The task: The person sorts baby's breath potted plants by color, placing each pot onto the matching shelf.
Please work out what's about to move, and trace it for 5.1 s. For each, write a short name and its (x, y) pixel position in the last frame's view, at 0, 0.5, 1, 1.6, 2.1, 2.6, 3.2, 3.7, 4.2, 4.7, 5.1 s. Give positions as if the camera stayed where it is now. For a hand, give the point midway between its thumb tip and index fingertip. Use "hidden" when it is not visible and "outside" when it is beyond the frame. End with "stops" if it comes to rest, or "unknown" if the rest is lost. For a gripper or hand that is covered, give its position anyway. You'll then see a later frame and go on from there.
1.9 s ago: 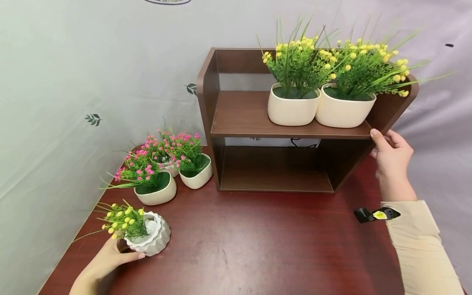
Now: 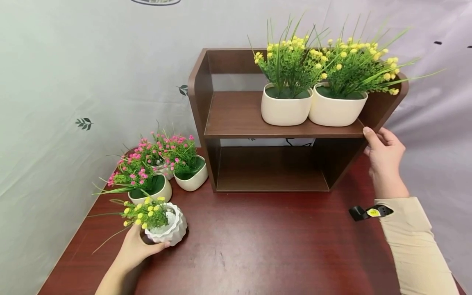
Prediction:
yellow flowers in ribbed white pot: (161, 221) (166, 218) (173, 201) (192, 165) (211, 138) (225, 110) (235, 99) (236, 94) stops
left hand: (156, 232) (159, 231) (167, 218) (187, 184) (204, 152) (219, 123) (229, 111) (229, 106) (229, 101) (229, 114) (224, 139)

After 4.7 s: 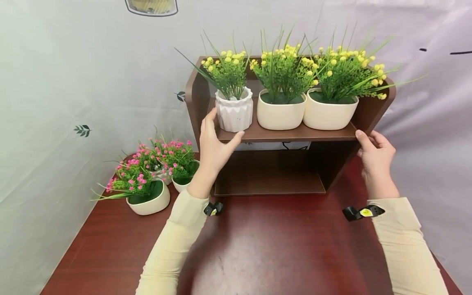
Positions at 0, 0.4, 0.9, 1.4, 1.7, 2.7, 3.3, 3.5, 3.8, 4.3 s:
left hand: (226, 119) (220, 143) (186, 158) (160, 162) (161, 166) (169, 176) (174, 178) stops

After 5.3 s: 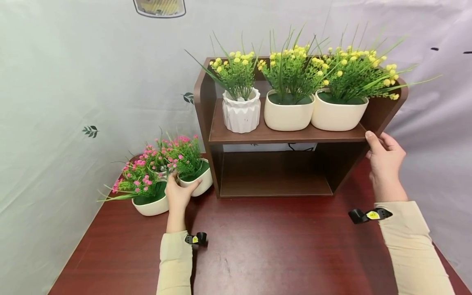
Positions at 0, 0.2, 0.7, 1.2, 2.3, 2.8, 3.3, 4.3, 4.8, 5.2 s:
pink flowers in oval cream pot: (191, 168) (188, 166) (176, 159) (170, 156) (190, 160) (212, 162) (240, 168) (282, 183) (291, 184) (299, 181)
left hand: (182, 176) (180, 174) (165, 168) (155, 167) (181, 177) (202, 179) (225, 182) (269, 192) (279, 190) (288, 185)

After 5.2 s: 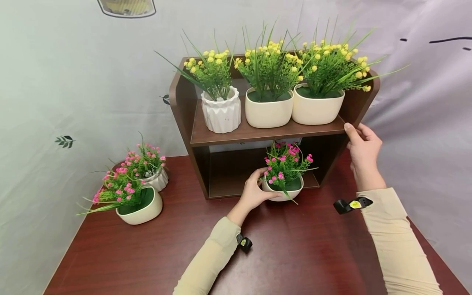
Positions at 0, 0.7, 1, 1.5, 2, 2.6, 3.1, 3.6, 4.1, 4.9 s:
pink flowers in oval cream pot: (284, 177) (289, 174) (291, 171) (294, 166) stops
left hand: (273, 182) (278, 179) (280, 176) (283, 172) (287, 170) (280, 169) (271, 174) (252, 186) (223, 192) (157, 211)

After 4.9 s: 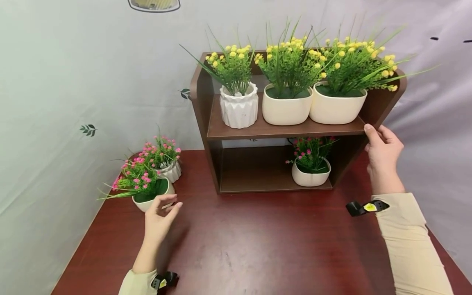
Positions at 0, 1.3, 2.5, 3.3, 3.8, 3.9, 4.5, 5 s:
pink flowers in oval cream pot: (148, 188) (149, 188) (156, 189) (161, 194) (166, 199) (167, 199) (183, 203) (194, 206)
left hand: (172, 203) (136, 196) (143, 200) (149, 203) (155, 211) (156, 211) (171, 214) (184, 218)

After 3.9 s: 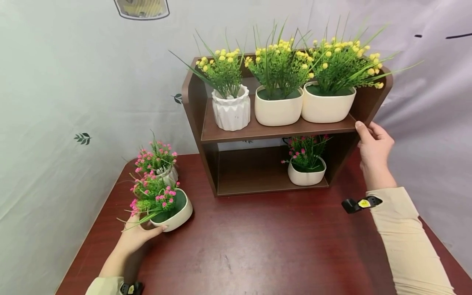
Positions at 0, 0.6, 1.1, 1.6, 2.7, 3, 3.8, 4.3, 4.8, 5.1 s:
pink flowers in oval cream pot: (164, 204) (179, 207) (191, 210) (206, 207) (237, 194) (244, 191) (252, 180) (260, 174) (264, 171) (265, 169)
left hand: (154, 216) (168, 218) (181, 222) (194, 217) (224, 202) (232, 198) (240, 187) (248, 182) (252, 177) (252, 173)

